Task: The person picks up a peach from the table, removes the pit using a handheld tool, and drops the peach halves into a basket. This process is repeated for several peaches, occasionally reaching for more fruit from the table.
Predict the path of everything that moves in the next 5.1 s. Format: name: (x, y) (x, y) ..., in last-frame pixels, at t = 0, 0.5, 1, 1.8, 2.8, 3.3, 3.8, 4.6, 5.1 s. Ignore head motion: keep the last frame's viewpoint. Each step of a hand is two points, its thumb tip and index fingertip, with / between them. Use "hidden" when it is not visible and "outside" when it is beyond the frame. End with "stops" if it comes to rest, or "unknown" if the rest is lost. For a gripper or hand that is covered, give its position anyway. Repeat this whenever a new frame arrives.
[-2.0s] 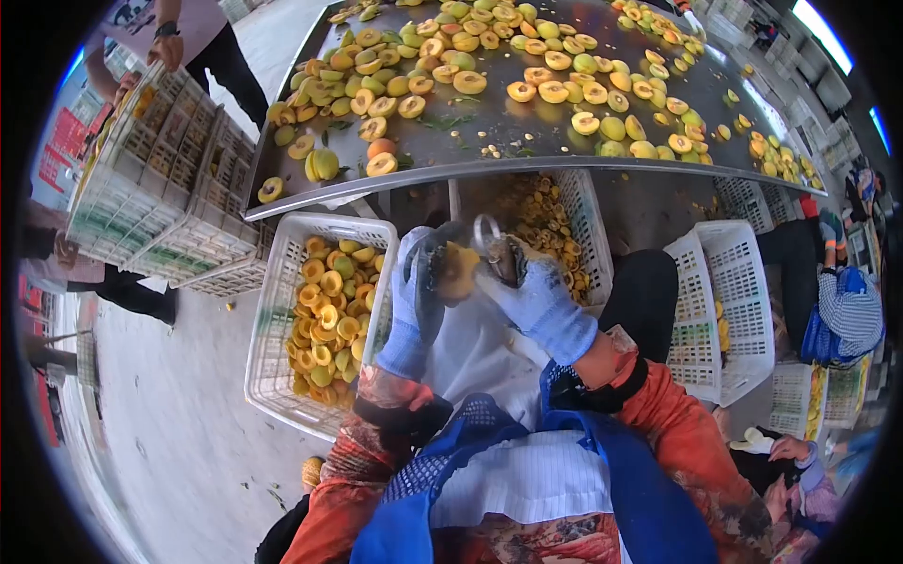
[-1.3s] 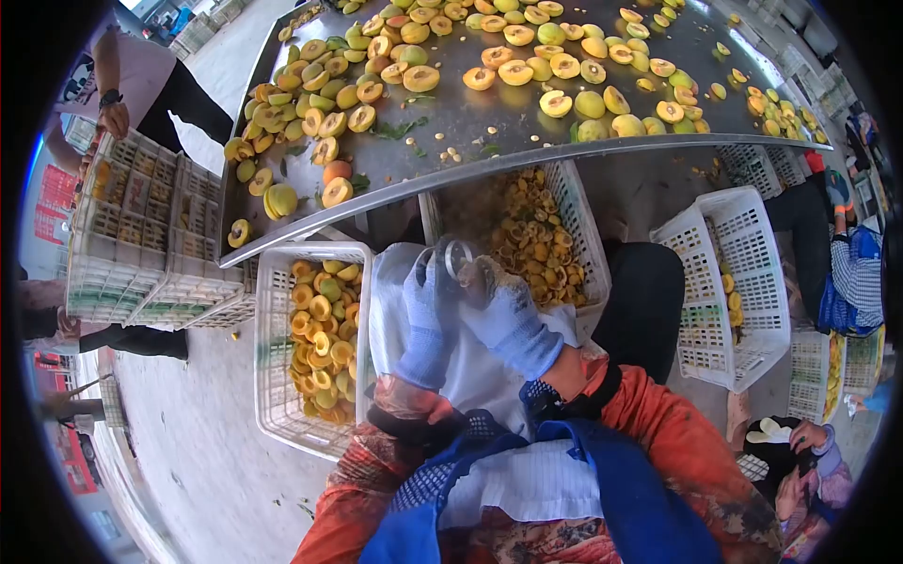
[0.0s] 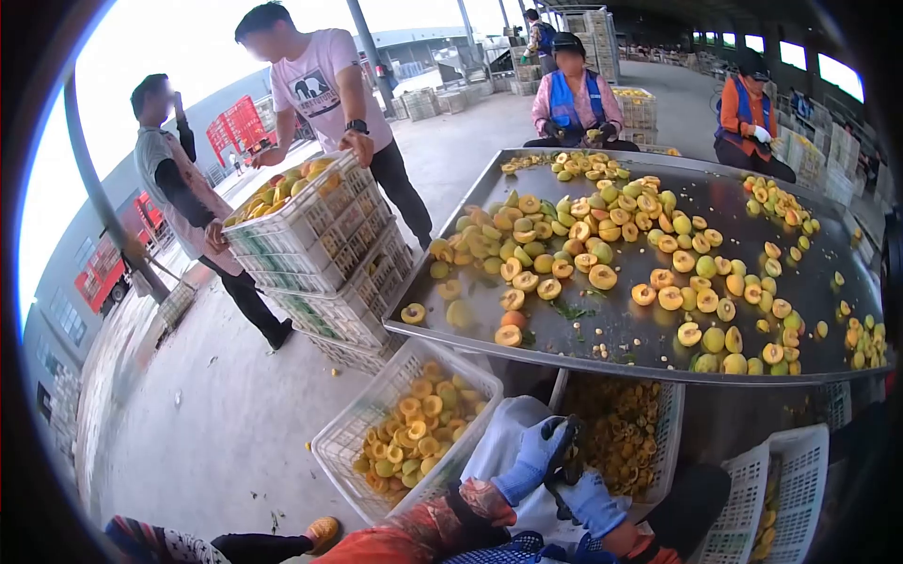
metal pitting tool: (559, 477) hidden hidden (625, 463) (610, 450) (563, 432) (562, 443) (573, 460) (609, 457)
yellow peach half: (567, 451) (592, 431) (586, 449) hidden hidden hidden hidden hidden hidden
yellow peach half: (549, 289) (549, 289) (549, 289) (549, 289) (525, 371) (546, 414) (555, 425) (578, 427) (594, 432)
left hand: (574, 425)/(575, 425) (602, 416)/(605, 410) (600, 425)/(596, 422) (490, 323)/(486, 311) (514, 375)/(528, 358) (558, 430)/(554, 391) (552, 411)/(555, 401) (589, 411)/(579, 414) (607, 421)/(603, 425)
right hand: (548, 483)/(558, 465) (574, 466)/(573, 474) (566, 488)/(564, 491) (621, 474)/(636, 469) (595, 468)/(604, 462) (559, 443)/(571, 427) (549, 460)/(563, 441) (560, 473)/(562, 470) (576, 478)/(569, 479)

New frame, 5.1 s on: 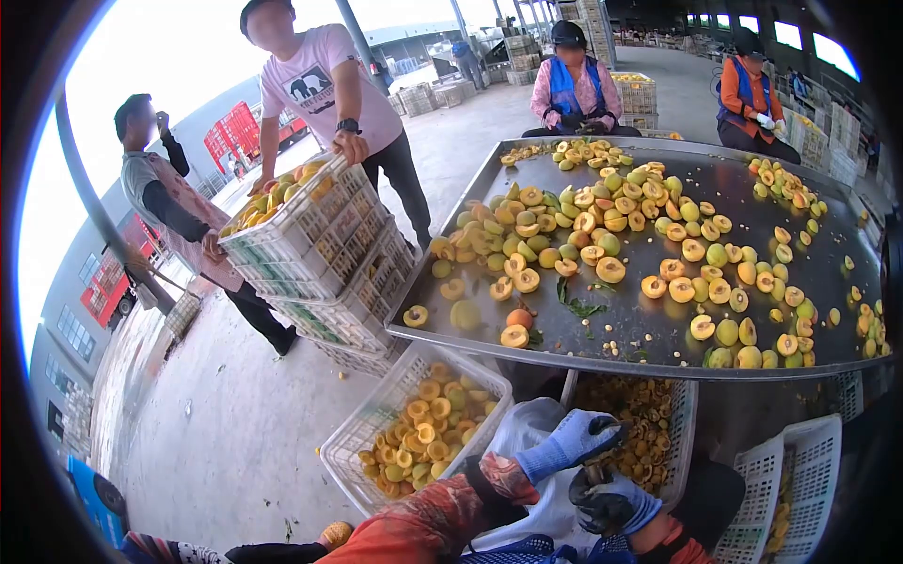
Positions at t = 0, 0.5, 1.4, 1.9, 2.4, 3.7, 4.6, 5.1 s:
metal pitting tool: (622, 462) (649, 455) (582, 420) (574, 433) (574, 448) (652, 463) (591, 412) (585, 426)
yellow-orange peach half: (515, 337) (515, 337) (558, 399) (569, 416) (583, 418) (454, 398) hidden hidden
red-blushed peach half: (519, 319) (519, 319) (519, 319) (519, 319) (519, 319) (519, 319) (566, 388) (576, 403)
left hand: (620, 428)/(615, 431) (473, 370)/(463, 356) (553, 388)/(563, 372) (570, 410)/(568, 391) (576, 408)/(579, 393) (467, 399)/(458, 382) (568, 379)/(569, 358) (572, 399)/(572, 375)
right hand: (588, 489)/(581, 490) (641, 465)/(651, 455) (579, 437)/(596, 420) (564, 451)/(580, 435) (563, 463)/(577, 450) (638, 476)/(649, 465) (585, 432)/(605, 410) (573, 441)/(590, 423)

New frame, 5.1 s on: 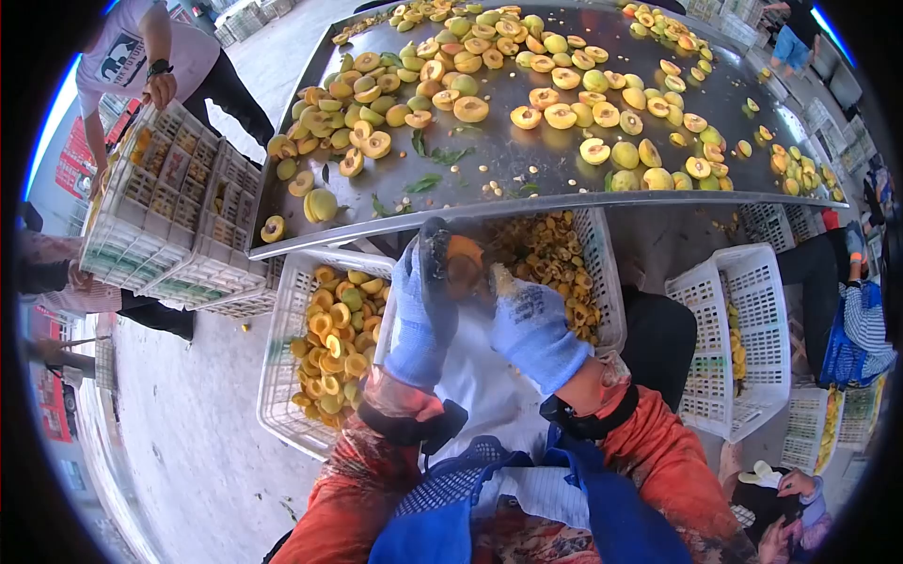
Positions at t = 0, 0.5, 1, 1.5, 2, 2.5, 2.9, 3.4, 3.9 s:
metal pitting tool: (485, 285) (508, 326) (516, 331) (516, 335) hidden hidden hidden (455, 111) (421, 35)
red-blushed peach half: (463, 261) (485, 284) (425, 300) (378, 311) (343, 320) hidden hidden hidden hidden
left hand: (456, 257)/(444, 226) (478, 266)/(487, 262) (508, 278)/(506, 266) (529, 287)/(526, 268) (346, 316)/(340, 296) (308, 357)/(313, 359) (322, 365)/(327, 371) (333, 168)/(321, 154) (364, 116)/(347, 108)
right hand: (477, 307)/(490, 281) (487, 360)/(492, 362) (506, 356)/(505, 357) (516, 356)/(506, 351) (575, 284)/(582, 283) (589, 406)/(580, 373) (378, 518)/(348, 490) (458, 118)/(462, 110) (422, 46)/(429, 35)

